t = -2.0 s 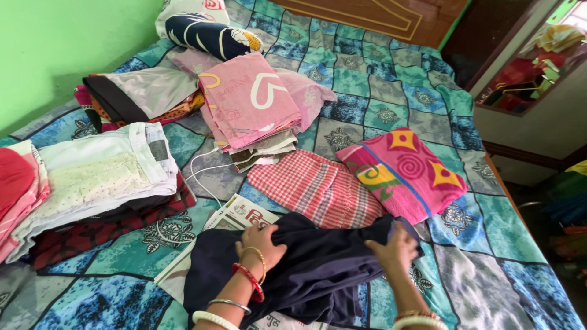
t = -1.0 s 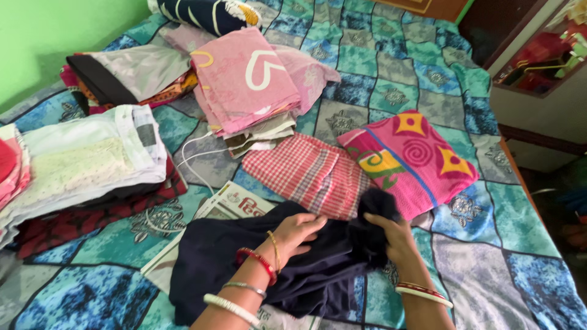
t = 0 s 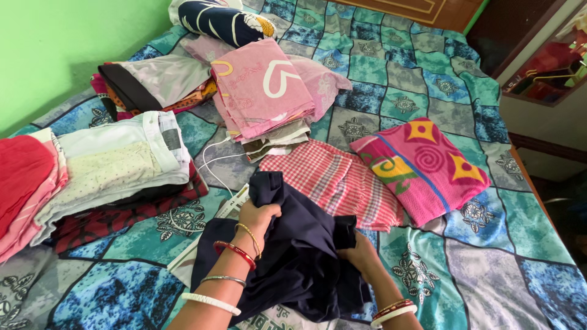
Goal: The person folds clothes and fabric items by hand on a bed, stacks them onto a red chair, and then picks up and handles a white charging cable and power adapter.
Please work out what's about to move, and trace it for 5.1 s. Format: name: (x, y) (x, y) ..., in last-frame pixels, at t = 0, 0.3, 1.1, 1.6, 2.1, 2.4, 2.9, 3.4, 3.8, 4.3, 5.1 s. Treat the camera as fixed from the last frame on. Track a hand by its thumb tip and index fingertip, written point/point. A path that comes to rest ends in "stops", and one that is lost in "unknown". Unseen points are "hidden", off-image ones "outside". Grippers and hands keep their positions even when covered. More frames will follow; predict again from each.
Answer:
navy blue trousers: (298, 252) (322, 234) (348, 225) (346, 233) (403, 252) (407, 237) (399, 233) (445, 234) (450, 242) (443, 241) (455, 130)
left hand: (279, 211)/(276, 204) (274, 189)/(274, 184) (227, 174)/(227, 173) (184, 187)/(187, 174) (305, 200)/(291, 197) (284, 216)/(255, 215) (279, 233)/(266, 228) (373, 209)/(375, 194) (379, 219)/(366, 211) (404, 234)/(390, 223) (427, 147)/(399, 133)
right hand: (336, 251)/(342, 232) (389, 218)/(390, 211) (410, 178)/(418, 165) (276, 212)/(264, 219) (347, 223)/(336, 224) (360, 228)/(372, 212) (325, 232)/(337, 206) (372, 197)/(370, 193) (512, 221)/(508, 218) (489, 240)/(490, 247) (490, 104)/(487, 95)

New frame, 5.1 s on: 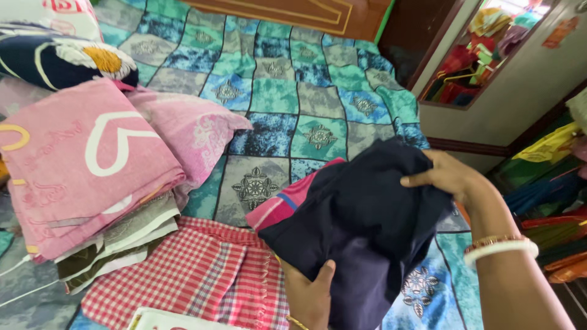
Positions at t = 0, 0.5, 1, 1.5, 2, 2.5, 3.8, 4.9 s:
navy blue trousers: (367, 225) (331, 223) (335, 216) (328, 208) (358, 222) stops
red and white checkered cloth: (197, 275) (197, 275) (197, 275) (197, 275) (232, 270) (233, 252) outside outside
left hand: (332, 265)/(292, 239) (296, 245)/(269, 231) (300, 236)/(262, 213) (312, 226)/(314, 210) (194, 263)/(180, 248) (183, 260)/(164, 265) outside outside
right hand: (404, 186)/(397, 168) (360, 180)/(362, 173) (362, 180)/(383, 162) (327, 200)/(343, 174) (250, 224)/(252, 209) (248, 259)/(262, 214) outside outside/(169, 302)

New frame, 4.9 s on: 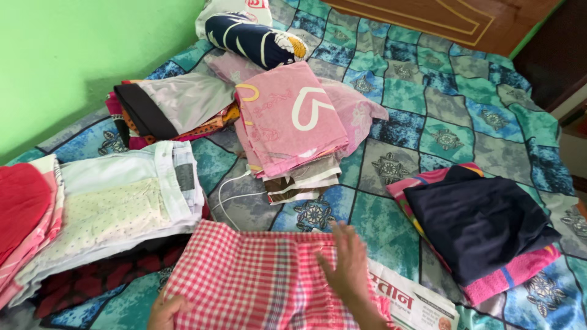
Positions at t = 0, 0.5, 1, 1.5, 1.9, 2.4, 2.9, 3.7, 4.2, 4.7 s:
red and white checkered cloth: (271, 280) (320, 268) (323, 287) (366, 271) (476, 196) outside (494, 195) (488, 200) (463, 178) (463, 178)
pink heart-print sheet: (292, 117) (292, 117) (292, 117) (292, 117) (292, 117) (292, 117) (292, 117) (292, 117) (275, 127) (269, 126)
left hand: (190, 309)/(191, 290) (339, 317)/(336, 282) (296, 307)/(269, 290) (353, 290)/(361, 273) (408, 203)/(418, 204) (450, 210)/(441, 225) (430, 195)/(433, 209) (392, 188)/(390, 197) (242, 177)/(228, 175) (246, 176)/(218, 178)
right hand: (317, 251)/(334, 222) (356, 268)/(335, 262) (349, 302)/(374, 261) (368, 263)/(363, 258) (508, 189)/(499, 183) (554, 173)/(562, 151) (457, 190)/(477, 179) (453, 194)/(475, 185) (377, 172)/(386, 157) (303, 137)/(323, 120)

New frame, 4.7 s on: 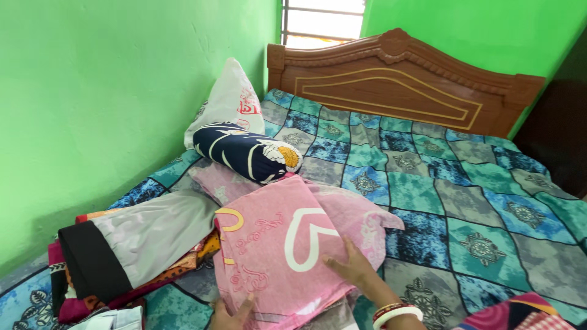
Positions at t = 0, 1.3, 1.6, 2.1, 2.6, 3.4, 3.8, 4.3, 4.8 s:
pink heart-print sheet: (280, 249) (545, 289) outside outside outside outside outside stops
grey-green leaf-print sheet: (338, 319) (338, 319) (338, 319) (338, 319) (338, 319) (338, 319) (338, 319) (311, 241) (315, 241)
left hand: (251, 299)/(218, 299) (440, 290)/(405, 238) outside/(539, 289) outside outside outside (423, 307)/(410, 261) (315, 264)/(284, 234) (297, 256)/(265, 257)
right hand: (322, 260)/(344, 234) outside/(584, 320) outside outside outside outside (440, 295)/(457, 264) (339, 254)/(355, 226) (340, 243)/(362, 229)

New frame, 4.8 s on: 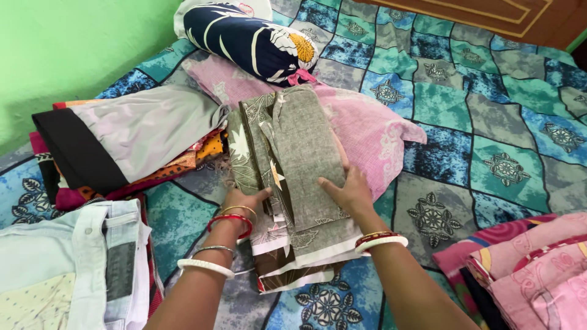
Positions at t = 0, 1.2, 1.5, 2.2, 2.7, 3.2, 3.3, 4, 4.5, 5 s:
pink heart-print sheet: (541, 275) (541, 275) (541, 275) (541, 275) outside outside outside outside outside (442, 320)
grey-green leaf-print sheet: (292, 179) outside outside outside outside outside outside outside outside outside
magenta patterned towel: (463, 252) (463, 252) (463, 252) (463, 252) (461, 263) (458, 274) (458, 273) outside outside (410, 304)
left hand: (269, 193)/(234, 192) (456, 237)/(441, 182) (582, 309)/(586, 236) outside/(572, 303) (487, 270)/(455, 244) (487, 282)/(438, 278) (485, 291)/(433, 270) (516, 309)/outside outside outside
right hand: (320, 182)/(348, 167) (568, 311)/outside outside outside outside outside outside outside outside outside

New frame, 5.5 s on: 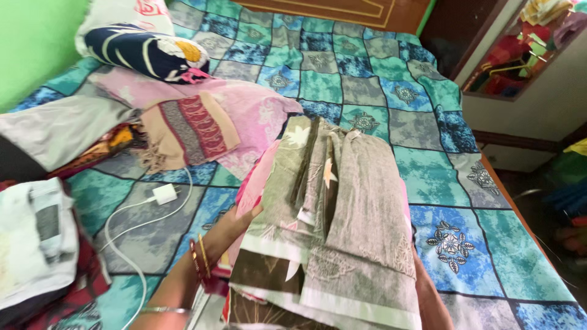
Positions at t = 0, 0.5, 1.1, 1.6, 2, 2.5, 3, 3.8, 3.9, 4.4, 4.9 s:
pink heart-print sheet: (259, 183) (246, 217) (243, 232) (240, 239) (245, 249) (243, 238) (158, 245) outside outside hidden hidden
grey-green leaf-print sheet: (330, 220) (313, 237) (310, 236) (312, 242) (318, 250) (317, 253) (267, 253) outside hidden hidden hidden
magenta patterned towel: (244, 191) (214, 311) (215, 315) (215, 319) (222, 325) outside outside hidden hidden hidden hidden
left hand: (260, 212)/(266, 207) (249, 245)/(259, 233) (230, 224)/(230, 234) (221, 226)/(214, 254) (225, 222)/(253, 239) (251, 235)/(259, 240) (181, 279)/(177, 256) unknown
right hand: (410, 241)/(388, 238) (380, 244)/(358, 249) (381, 254)/(372, 257) (385, 257)/(368, 260) (389, 256)/(365, 264) (386, 259)/(367, 265) (354, 252)/(339, 257) outside outside unknown

